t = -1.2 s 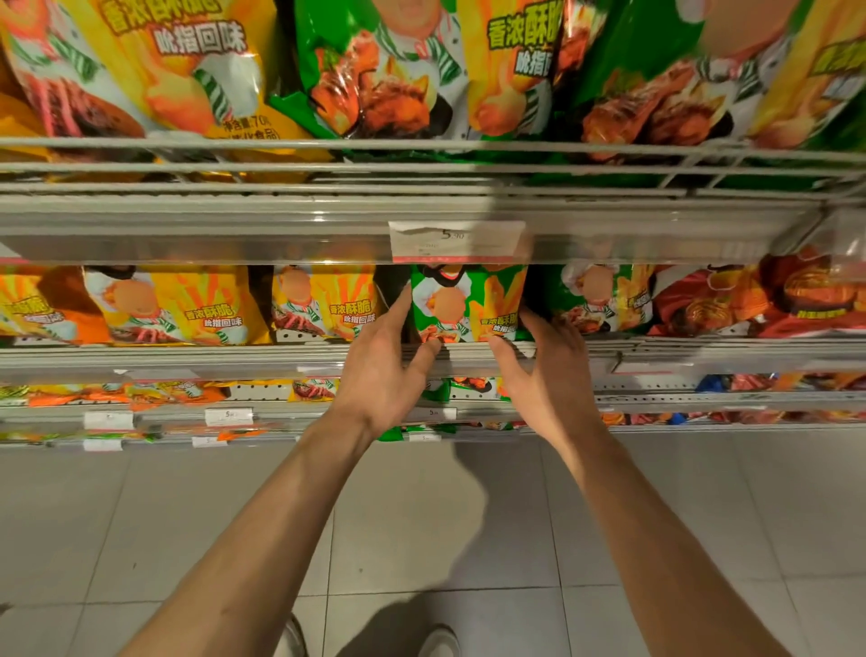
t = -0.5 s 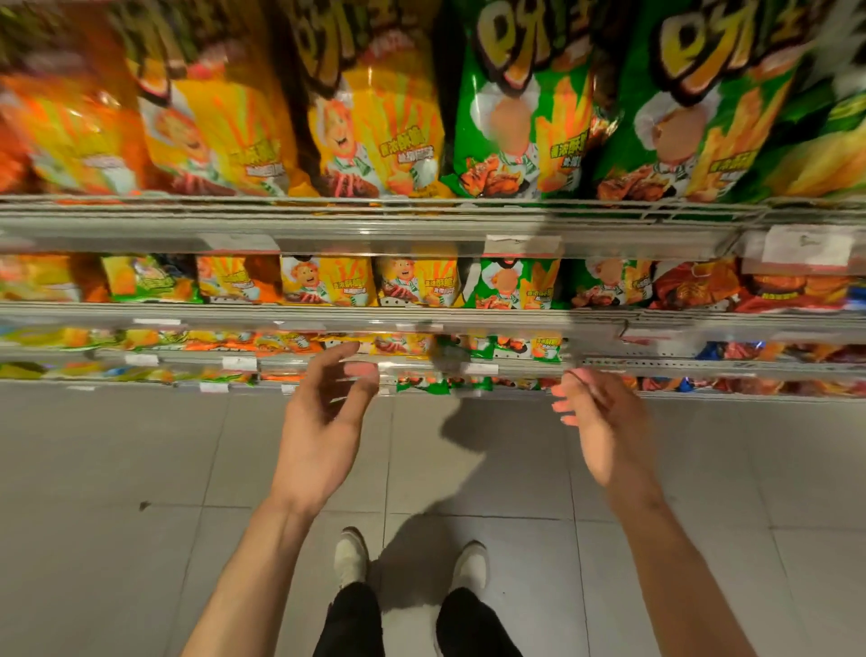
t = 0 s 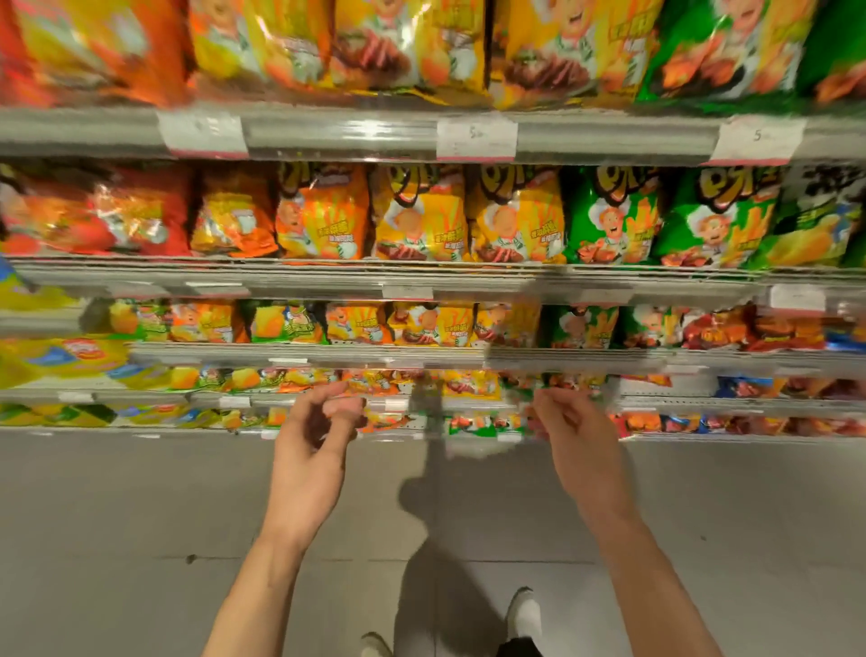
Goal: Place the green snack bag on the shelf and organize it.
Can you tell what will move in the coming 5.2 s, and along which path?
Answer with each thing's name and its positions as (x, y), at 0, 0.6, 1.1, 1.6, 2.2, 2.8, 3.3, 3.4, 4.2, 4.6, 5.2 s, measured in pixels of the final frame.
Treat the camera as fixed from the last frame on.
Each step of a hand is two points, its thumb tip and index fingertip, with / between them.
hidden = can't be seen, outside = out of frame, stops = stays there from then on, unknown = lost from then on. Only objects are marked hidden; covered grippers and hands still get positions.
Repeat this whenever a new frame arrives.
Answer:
green and white frog chip bag: (286, 324) (286, 324) (286, 324) (286, 324) (286, 324) (286, 324) (286, 324) (286, 324) (269, 311) (257, 334) (200, 359)
left hand: (355, 402)/(352, 389) (106, 367)/(102, 352) (36, 297)/(34, 286) (29, 313)/(28, 300) (184, 377)/(188, 371) (227, 379)/(224, 370) (257, 344)/(253, 331) (265, 333)/(256, 314) (252, 323)/(242, 304) (231, 346)/(235, 315) (187, 377)/(173, 350)
right hand: (539, 394)/(534, 395) (318, 345)/(311, 343) (226, 288)/(216, 289) (185, 331)/(179, 331) (270, 375)/(268, 378) (298, 380)/(296, 378) (304, 343)/(308, 333) (303, 335)/(314, 318) (296, 322)/(299, 309) (288, 347)/(287, 338) (221, 364)/(232, 341)

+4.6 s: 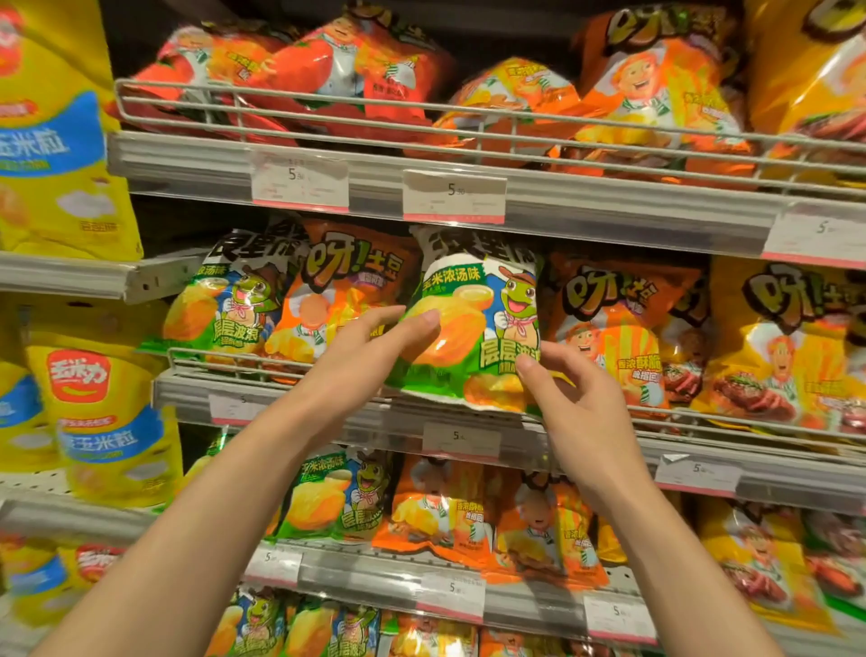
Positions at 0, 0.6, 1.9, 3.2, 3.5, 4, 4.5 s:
green and white frog chip bag: (468, 320) (340, 350) (335, 333) (354, 296) (357, 303) stops
orange chef potato snack bag: (338, 294) hidden (482, 331) (485, 328) (485, 328) (479, 328) (475, 324)
left hand: (433, 312)/(416, 299) (324, 353)/(295, 319) (315, 335)/(289, 321) (330, 336)/(311, 291) (328, 346)/(319, 311) (380, 336)/(369, 289) (374, 337)/(369, 289)
right hand: (523, 356)/(514, 346) (378, 369)/(390, 352) (507, 345)/(536, 370) (379, 336)/(399, 297) (391, 338)/(394, 319) (473, 354)/(492, 316) (474, 349)/(491, 322)

